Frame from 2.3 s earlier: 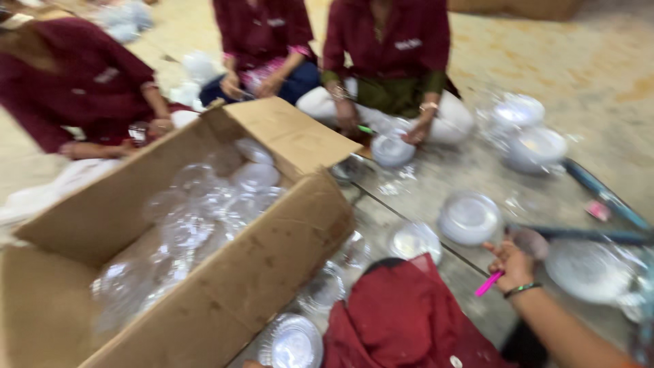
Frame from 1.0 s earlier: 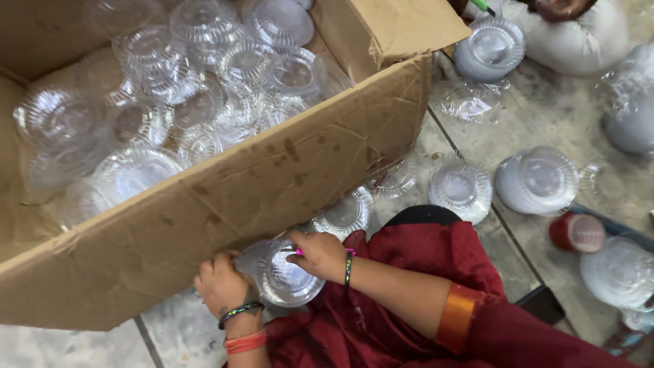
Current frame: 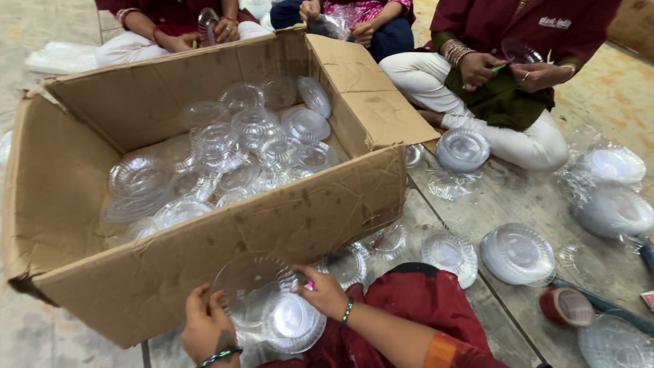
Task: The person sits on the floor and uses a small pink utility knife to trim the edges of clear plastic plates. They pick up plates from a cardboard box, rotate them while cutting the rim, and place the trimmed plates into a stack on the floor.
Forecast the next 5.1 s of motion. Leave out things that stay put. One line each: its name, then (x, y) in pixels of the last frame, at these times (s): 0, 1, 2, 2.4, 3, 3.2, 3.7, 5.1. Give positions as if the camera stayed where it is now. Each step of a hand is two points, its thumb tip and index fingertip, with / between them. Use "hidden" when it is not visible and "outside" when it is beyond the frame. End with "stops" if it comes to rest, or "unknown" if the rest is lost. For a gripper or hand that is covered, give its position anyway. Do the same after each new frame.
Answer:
pink utility knife: (309, 285) (325, 279) (332, 283) (332, 287) (337, 280) (338, 281) (371, 265) (372, 295)
clear plastic plate: (255, 289) (276, 287) (286, 292) (292, 304) (303, 312) (316, 311) (330, 245) hidden
clear plastic plate: hidden hidden hidden hidden hidden hidden (293, 312) (306, 301)
left hand: (219, 295)/(210, 287) (246, 289)/(232, 278) (232, 296)/(210, 293) (244, 294)/(227, 282) (264, 296)/(268, 280) (279, 291)/(283, 277) (252, 271)/(253, 272) (250, 322)/(234, 296)
right hand: (293, 289)/(292, 272) (304, 282)/(300, 253) (332, 248)/(317, 254) (336, 263)/(319, 266) (323, 274)/(312, 278) (319, 267)/(311, 277) (356, 235)/(356, 231) (345, 289)/(336, 253)

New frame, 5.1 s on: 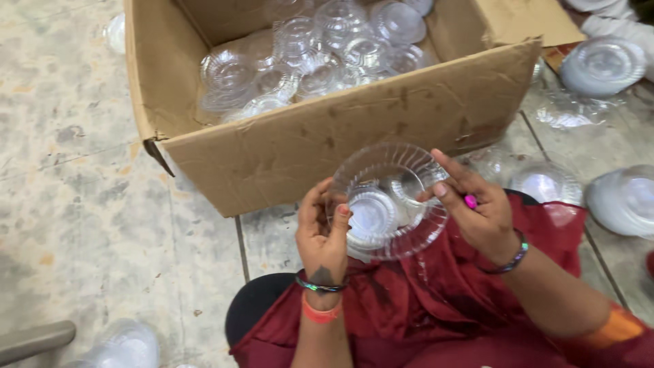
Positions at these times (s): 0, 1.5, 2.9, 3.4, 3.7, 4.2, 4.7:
pink utility knife: (470, 201) (520, 233) (491, 244) (398, 208) (402, 213) (411, 220) (405, 206)
clear plastic plate: (388, 201) (455, 191) hidden hidden hidden hidden hidden
clear plastic plate: hidden (363, 223) (344, 217) (353, 223) (348, 214) (348, 220) (360, 268)
left hand: (343, 205)/(328, 180) (314, 197)/(308, 185) (316, 218)/(311, 220) (336, 207)/(320, 182) (321, 205)/(308, 191) (318, 209)/(300, 195) (323, 225)/(320, 210)
right hand: (439, 191)/(436, 155) (519, 197)/(514, 198) (469, 220)/(473, 204) (381, 198)/(372, 177) (383, 212)/(383, 178) (386, 221)/(382, 217) (407, 208)/(400, 219)

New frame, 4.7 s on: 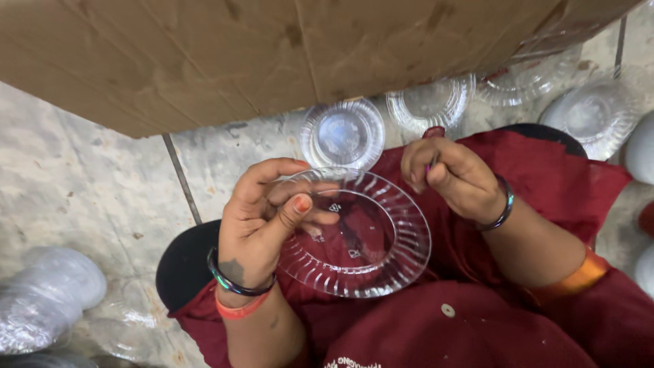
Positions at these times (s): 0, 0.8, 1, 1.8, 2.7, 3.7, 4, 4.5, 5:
pink utility knife: (429, 169) hidden hidden hidden (416, 161) (412, 186) (412, 185) (413, 183) (411, 178)
clear plastic plate: (348, 232) (352, 234) (345, 221) (344, 228) (337, 203) (342, 210) (342, 209) (339, 204) (333, 191)
left hand: (302, 198)/(299, 166) (314, 196)/(324, 164) (303, 185)/(309, 152) (315, 191)/(324, 159) (289, 177)/(288, 138) (295, 177)/(296, 144) (296, 178)/(295, 143) (293, 174)/(290, 139) (283, 166)/(277, 132)
right hand: (435, 181)/(416, 179) (433, 290)/(412, 198) (421, 272)/(421, 199) (418, 282)/(408, 187) (412, 173)/(402, 167) (410, 268)/(398, 178) (412, 264)/(395, 178) (410, 257)/(397, 175) (395, 228)/(397, 164)

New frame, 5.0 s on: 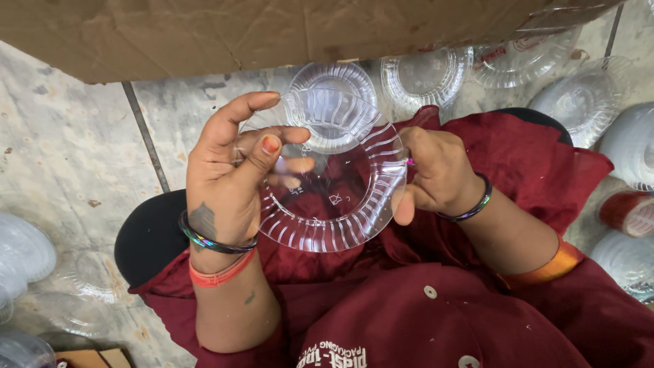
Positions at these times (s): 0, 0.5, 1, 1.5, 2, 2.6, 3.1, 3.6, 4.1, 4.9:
pink utility knife: (410, 162) (405, 166) (410, 154) (401, 164) (385, 168) (419, 133) (488, 62) (499, 12) outside (470, 37)
clear plastic plate: (322, 170) (322, 166) (322, 158) (316, 128) (311, 109) (344, 131) (324, 181) (420, 78) (494, 74) (500, 37)
clear plastic plate: (425, 75) (425, 75) (425, 75) (425, 75) (425, 75) (425, 75) (425, 75) (425, 75) (445, 79) (407, 17)
large cardboard box: (286, 33) (286, 33) (286, 33) (286, 33) (286, 33) (286, 33) (286, 33) outside outside outside
left hand: (272, 138)/(266, 98) (274, 137)/(266, 98) (273, 131)/(259, 89) (261, 116)/(234, 79) (254, 112)/(225, 82) (241, 106)/(225, 63) (275, 119)/(282, 88) (345, 52)/(349, 23) (391, 70)/(400, 57) (332, 44)/outside
right hand: (389, 213)/(394, 145) (401, 246)/(399, 159) (387, 238)/(397, 144) (379, 190)/(388, 138) (367, 184)/(369, 135) (401, 102)/(391, 74) (481, 16)/outside outside outside (452, 49)/(434, 36)

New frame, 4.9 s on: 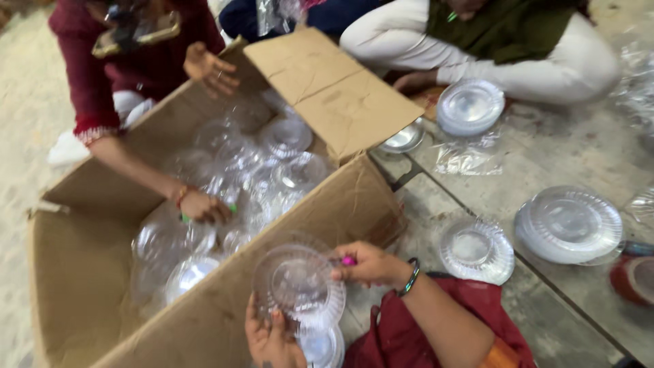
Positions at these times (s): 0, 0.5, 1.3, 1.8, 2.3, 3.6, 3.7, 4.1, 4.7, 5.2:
pink utility knife: (347, 261) (376, 253) (368, 266) (367, 239) (361, 238) (332, 309) (329, 322) (324, 323) outside outside
clear plastic plate: (299, 288) (311, 314) (322, 307) (361, 279) (359, 284) stops
clear plastic plate: (298, 281) (311, 270) (329, 297) (366, 276) (363, 278) hidden hidden hidden hidden hidden
clear plastic plate: hidden hidden hidden (314, 335) (316, 336) (294, 347) (279, 342) (264, 344) outside outside
left hand: (280, 310)/(255, 293) (284, 318)/(266, 289) (316, 311)/(310, 301) (338, 266)/(335, 265) (309, 338)/(274, 341) (255, 349)/(252, 329) (239, 357)/(234, 338) (229, 365)/(220, 350) outside outside
right hand: (336, 275)/(333, 270) (354, 268)/(336, 251) (353, 287)/(347, 276) (355, 249)/(353, 237) (349, 250)/(348, 225) (314, 312)/(299, 290) (313, 329)/(296, 288) (308, 329)/(295, 287) outside outside

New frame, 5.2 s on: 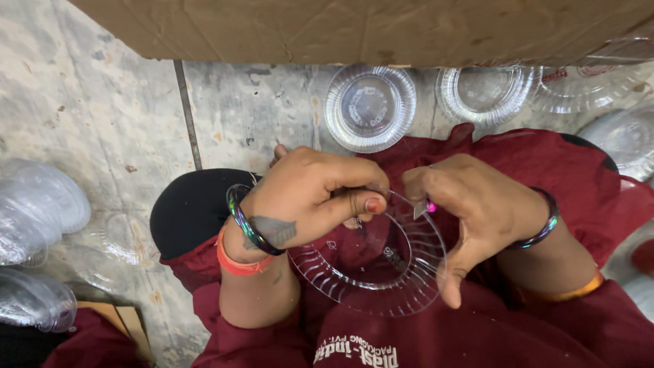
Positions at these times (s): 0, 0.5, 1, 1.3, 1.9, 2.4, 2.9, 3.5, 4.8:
pink utility knife: (428, 208) (427, 201) (456, 189) (481, 131) (629, 188) (612, 275) (647, 139) (503, 135) (427, 254)
clear plastic plate: (368, 252) (363, 242) (365, 211) (361, 145) (644, 114) hidden hidden hidden hidden
clear plastic plate: (370, 107) (370, 107) (370, 107) (370, 107) (370, 107) (361, 104) (371, 148) (440, 115) (372, 301)
left hand: (383, 205)/(379, 200) (380, 194)/(379, 190) (353, 150)/(360, 148) (306, 110)/(315, 105) (305, 52)/(287, 44) (312, 73)/(292, 58) (307, 61)/(309, 60) (341, 125)/(338, 94) (359, 253)/(394, 247)
right hand: (457, 306)/(418, 201) (448, 295)/(430, 199) (453, 247)/(448, 182) (442, 145)/(434, 105) outside outside outside (461, 118)/(493, 76) (469, 349)/(423, 252)

